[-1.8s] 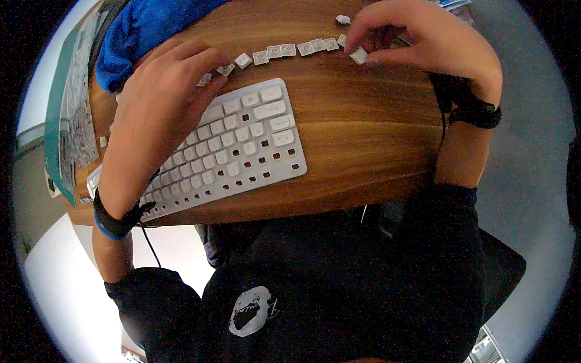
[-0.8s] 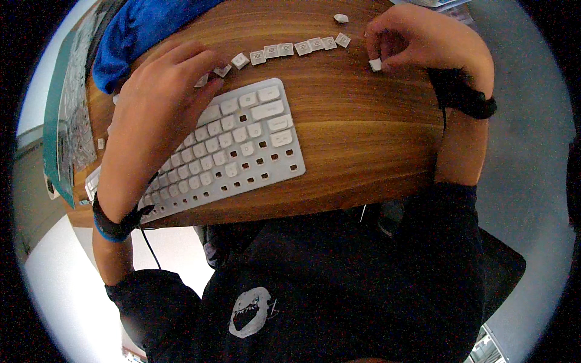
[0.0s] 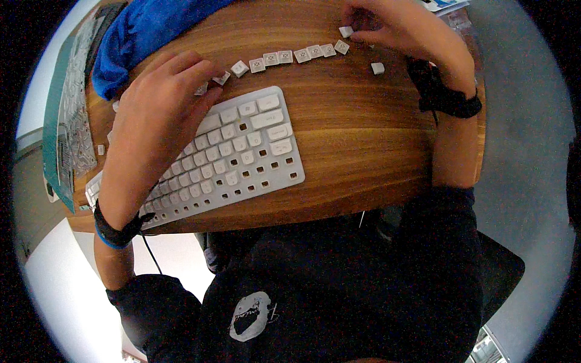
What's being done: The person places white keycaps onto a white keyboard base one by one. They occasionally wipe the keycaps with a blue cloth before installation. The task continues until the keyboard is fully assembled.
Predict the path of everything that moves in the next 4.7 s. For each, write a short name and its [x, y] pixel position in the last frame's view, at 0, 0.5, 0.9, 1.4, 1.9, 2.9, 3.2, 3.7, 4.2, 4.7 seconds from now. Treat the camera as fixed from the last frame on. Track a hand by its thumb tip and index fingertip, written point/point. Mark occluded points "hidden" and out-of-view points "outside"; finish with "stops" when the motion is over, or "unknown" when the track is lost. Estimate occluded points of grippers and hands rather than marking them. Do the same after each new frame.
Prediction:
white keycap: [341, 46] [341, 46] [341, 46] [342, 32] [342, 31] [360, 31] [361, 33] [347, 27] [332, 21] [277, 85]
left hand: [212, 90]/[211, 74] [212, 88]/[212, 73] [211, 88]/[210, 74] [212, 89]/[210, 77] [213, 90]/[208, 77] [211, 91]/[209, 78] [210, 91]/[208, 78] [195, 98]/[187, 84] [221, 105]/[226, 72] [247, 93]/[236, 77]
right hand: [353, 32]/[359, 24] [358, 37]/[360, 27] [353, 50]/[346, 36] [354, 28]/[354, 26] [351, 29]/[360, 30] [374, 20]/[377, 19] [374, 27]/[373, 21] [371, 30]/[356, 14] [334, 30]/[319, 13] [277, 98]/[251, 78]

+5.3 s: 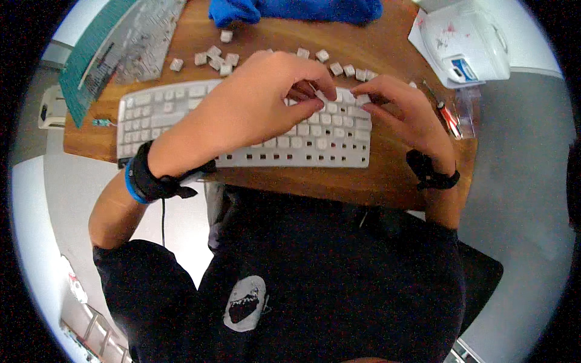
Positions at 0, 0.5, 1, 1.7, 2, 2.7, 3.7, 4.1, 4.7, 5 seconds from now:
white keycap: [362, 99] outside outside [341, 41] [352, 69] [332, 144] hidden hidden [342, 133] [339, 143]
white keycap: [320, 94] outside [290, 6] [282, 40] [278, 63] [298, 132] [321, 145] [325, 132] stops
left hand: [316, 101]/[327, 90] outside outside [275, 12]/[268, 6] [285, 63]/[279, 56] [281, 140]/[300, 127] [310, 154]/[320, 138] [306, 159]/[318, 142] [307, 153]/[311, 145] [309, 151]/[310, 144]
right hand: [366, 109]/[358, 93] [333, 0]/outside outside [345, 8]/[348, 4] [355, 74]/[356, 62] [340, 151]/[340, 135] [348, 146]/[342, 130] [350, 138]/[337, 126] [346, 143]/[343, 126] [343, 150]/[341, 133]

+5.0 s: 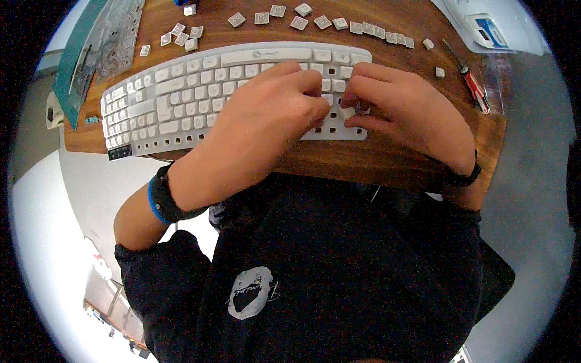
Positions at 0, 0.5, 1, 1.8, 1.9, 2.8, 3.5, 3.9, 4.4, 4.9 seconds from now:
white keycap: [348, 113] [334, 115] [334, 113] [336, 110] [335, 110] [345, 114] stops
white keycap: [327, 100] hidden hidden [322, 111] [321, 112] hidden [331, 114] stops
left hand: [312, 123]/[313, 115] [299, 124]/[311, 112] [295, 130]/[322, 112] [287, 128]/[309, 114] [287, 129]/[309, 114] [300, 129]/[342, 115] [265, 119]/[292, 100] [250, 107]/[279, 89] [252, 61]/[264, 41] [279, 14]/[289, 1]
right hand: [355, 120]/[352, 99] [339, 124]/[346, 104] [340, 114]/[346, 100] [340, 111]/[350, 97] [341, 111]/[351, 97] [427, 37]/[429, 40] [431, 45]/[429, 32] [429, 45]/[424, 36] [437, 79]/[446, 66] [438, 76]/[446, 65]

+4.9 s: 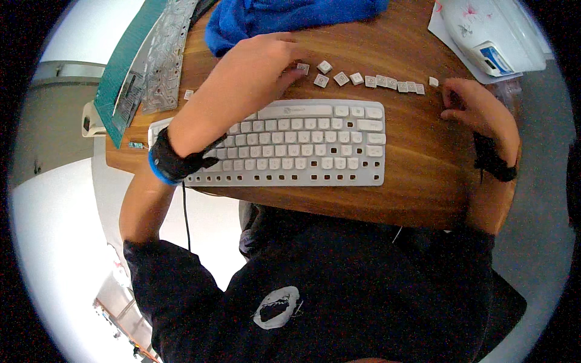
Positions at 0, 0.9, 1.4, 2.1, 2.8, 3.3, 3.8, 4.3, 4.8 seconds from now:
white keycap: [266, 75] [266, 75] [266, 75] [266, 75] [259, 61] stops
white keycap: [233, 84] [233, 84] [233, 84] [233, 84] [233, 84] [244, 85] [247, 76] [246, 84] [246, 84]
left hand: [297, 71]/[305, 58] [270, 77]/[267, 61] [288, 69]/[283, 64] [258, 86]/[262, 65] [240, 72]/[250, 55] [243, 87]/[243, 75] [248, 81]/[252, 66] [230, 94]/[229, 82] [229, 93]/[232, 81]
right hand: [447, 114]/[453, 101] [449, 116]/[456, 100] [456, 111]/[459, 96] [456, 110]/[452, 90] [452, 110]/[453, 92] [453, 109]/[452, 88] [452, 109]/[458, 97] stops

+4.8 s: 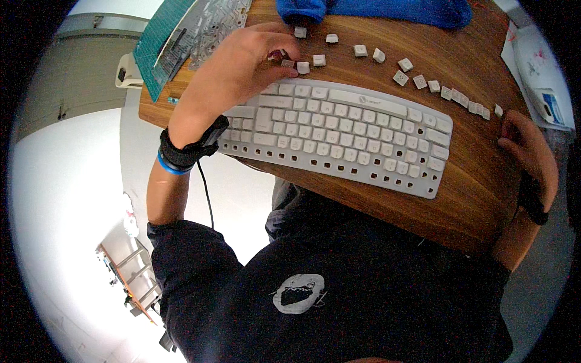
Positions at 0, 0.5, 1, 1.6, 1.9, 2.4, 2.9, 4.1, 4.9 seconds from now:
white keycap: hidden [288, 37] [276, 37] [271, 25] stops
white keycap: [269, 56] [269, 56] [269, 56] [269, 56] [270, 56] [265, 41] [265, 41] [266, 42] [246, 46]
left hand: [293, 65]/[298, 53] [287, 66]/[283, 53] [278, 46]/[288, 33] [272, 32]/[276, 27] [269, 59]/[274, 49] [243, 41]/[253, 22] [251, 55]/[254, 42] [260, 43]/[266, 31] [231, 55]/[242, 36]

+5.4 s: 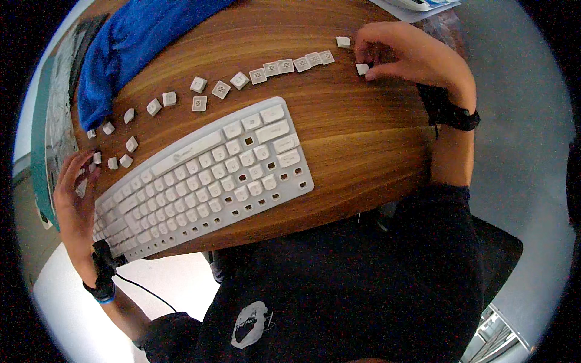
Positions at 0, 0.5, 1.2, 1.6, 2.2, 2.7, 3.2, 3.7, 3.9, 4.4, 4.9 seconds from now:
white keycap: [361, 69] [363, 73] [306, 174] [296, 182] [285, 173] [300, 174] [304, 165] [301, 168] [299, 167] [309, 163] [315, 163]
white keycap: [97, 158] [102, 160] [115, 172] [187, 199] [183, 191] [184, 184] [187, 189] stops
left hand: [92, 173]/[89, 152] [97, 174]/[94, 155] [108, 190]/[102, 171] [181, 214]/[177, 196] [179, 204]/[173, 188] [181, 198]/[174, 180] [179, 201]/[176, 180] [182, 202]/[177, 179] [183, 204]/[176, 180] [187, 199]/[181, 177] [181, 201]/[176, 178]
right hand: [371, 74]/[363, 57] [371, 78]/[360, 67] [324, 173]/[305, 168] [314, 178]/[302, 171] [307, 182]/[295, 174] [313, 174]/[297, 163] [318, 170]/[311, 160] [324, 169]/[310, 167] [323, 175]/[307, 166] [323, 168]/[307, 160] [322, 172]/[315, 155]

